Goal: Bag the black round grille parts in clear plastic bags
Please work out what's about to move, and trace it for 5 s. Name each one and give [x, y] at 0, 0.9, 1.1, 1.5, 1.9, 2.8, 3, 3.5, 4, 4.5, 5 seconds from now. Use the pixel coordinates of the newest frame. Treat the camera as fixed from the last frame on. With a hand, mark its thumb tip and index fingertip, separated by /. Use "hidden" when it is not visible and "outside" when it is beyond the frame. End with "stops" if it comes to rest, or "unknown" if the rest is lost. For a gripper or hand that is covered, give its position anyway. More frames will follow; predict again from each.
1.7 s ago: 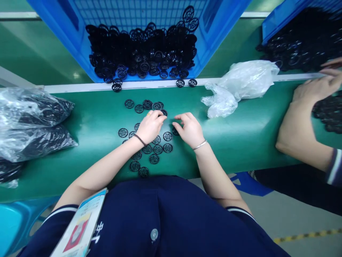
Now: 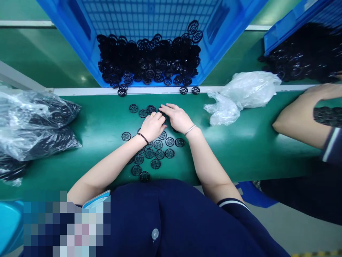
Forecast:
black round grille part: [134, 109] [134, 109] [134, 109] [131, 109] [126, 114] [101, 135] stops
black round grille part: [143, 114] [141, 118] [138, 120] [135, 128] stops
black round grille part: [151, 109] [149, 110] [151, 109] [151, 109] [147, 113] [151, 122] stops
black round grille part: [122, 92] [122, 92] [122, 92] [122, 92] [122, 92] [113, 95] [113, 100] [122, 122] stops
black round grille part: [183, 90] [183, 90] [183, 90] [183, 90] [183, 90] [180, 93] [178, 97] [170, 116] stops
black round grille part: [196, 90] [196, 90] [196, 90] [196, 90] [196, 90] [196, 90] [196, 90] [194, 91] [185, 91] [182, 103] [178, 113]
black round grille part: hidden hidden hidden hidden hidden hidden hidden [120, 94] [120, 98] [126, 114] hidden
left hand: [165, 125]/[162, 124] [139, 121]/[142, 118] [136, 124]/[142, 121] [134, 118]/[138, 112] [131, 114]/[133, 115] [122, 99]/[121, 96] [124, 99]/[122, 101] [120, 108]/[122, 109] [122, 101]/[123, 100] [130, 116]/[129, 111] [133, 98]/[134, 93]
right hand: [169, 114]/[159, 109] [149, 112]/[148, 112] [158, 107]/[157, 108] [158, 113]/[157, 111] [147, 113]/[145, 113] [179, 97]/[178, 96] [176, 98]/[175, 100] [182, 99]/[183, 95] [184, 97]/[186, 91] [184, 98]/[181, 99] [183, 86]/[184, 83]

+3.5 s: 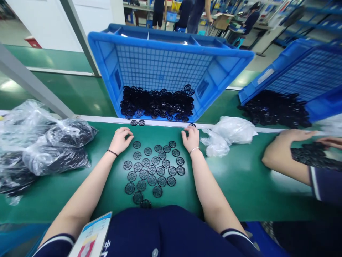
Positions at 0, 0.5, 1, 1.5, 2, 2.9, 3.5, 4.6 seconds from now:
black round grille part: [192, 126] [185, 125] [182, 135] [179, 142] [179, 142] hidden hidden hidden
black round grille part: [134, 123] [133, 126] [136, 139] hidden hidden hidden hidden hidden
black round grille part: [142, 123] [142, 123] [142, 123] [142, 123] [145, 136] [146, 144] [146, 144] hidden
left hand: [132, 134]/[133, 135] [134, 128]/[135, 127] [139, 141]/[138, 137] [143, 127]/[144, 123] [146, 138]/[145, 137] [145, 133]/[145, 130] [132, 119]/[130, 114] [144, 130]/[144, 131]
right hand: [183, 131]/[183, 128] [184, 130]/[185, 126] [184, 131]/[181, 131] [183, 121]/[184, 120] [179, 129]/[180, 132] [178, 129]/[179, 131] [178, 121]/[178, 120] [173, 127]/[174, 127]

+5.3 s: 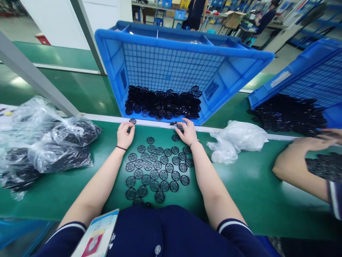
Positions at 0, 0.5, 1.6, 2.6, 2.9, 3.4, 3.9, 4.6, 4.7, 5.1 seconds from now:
left hand: [133, 126]/[134, 126] [152, 130]/[156, 127] [126, 128]/[126, 127] [139, 147]/[144, 145] [150, 150]/[155, 143] [141, 131]/[142, 122] [135, 133]/[136, 131] [134, 136]/[138, 136] stops
right hand: [176, 128]/[176, 122] [175, 128]/[173, 125] [174, 136]/[173, 137] [159, 122]/[159, 115] [155, 117]/[156, 115] [148, 125]/[149, 128] [140, 132]/[145, 135] [151, 139]/[151, 130] [154, 138]/[153, 130] [158, 125]/[157, 125]

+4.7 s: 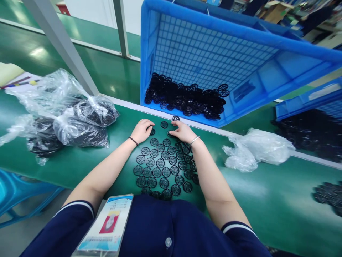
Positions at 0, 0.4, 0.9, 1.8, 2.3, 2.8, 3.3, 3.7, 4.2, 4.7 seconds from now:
black round grille part: [176, 119] [176, 117] [162, 129] hidden hidden hidden hidden hidden hidden hidden
black round grille part: hidden hidden hidden [164, 115] [163, 122] [171, 123] [166, 125] [162, 121] hidden hidden
left hand: [151, 125]/[154, 125] [152, 123]/[154, 124] [160, 129]/[164, 124] [157, 127]/[159, 127] [154, 127]/[157, 124] [154, 128]/[155, 123] [156, 127]/[154, 127] [157, 117]/[159, 115] [156, 119]/[155, 124] [152, 117]/[154, 111]
right hand: [170, 131]/[170, 122] [176, 119]/[174, 118] [161, 129]/[160, 128] [164, 118]/[163, 114] [162, 125]/[159, 118] [168, 124]/[168, 120] [162, 126]/[163, 123] [161, 121]/[159, 119] [162, 111]/[161, 106] [158, 112]/[156, 113]

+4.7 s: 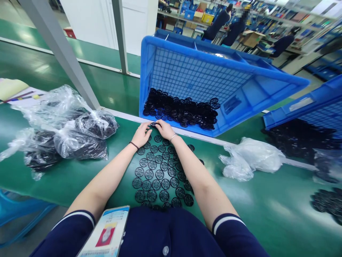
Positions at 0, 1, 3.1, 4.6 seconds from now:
left hand: [150, 128]/[153, 123] [159, 140]/[164, 134] [149, 138]/[150, 135] [149, 214]/[134, 190]
right hand: [155, 124]/[154, 124] [174, 138]/[172, 136] unknown

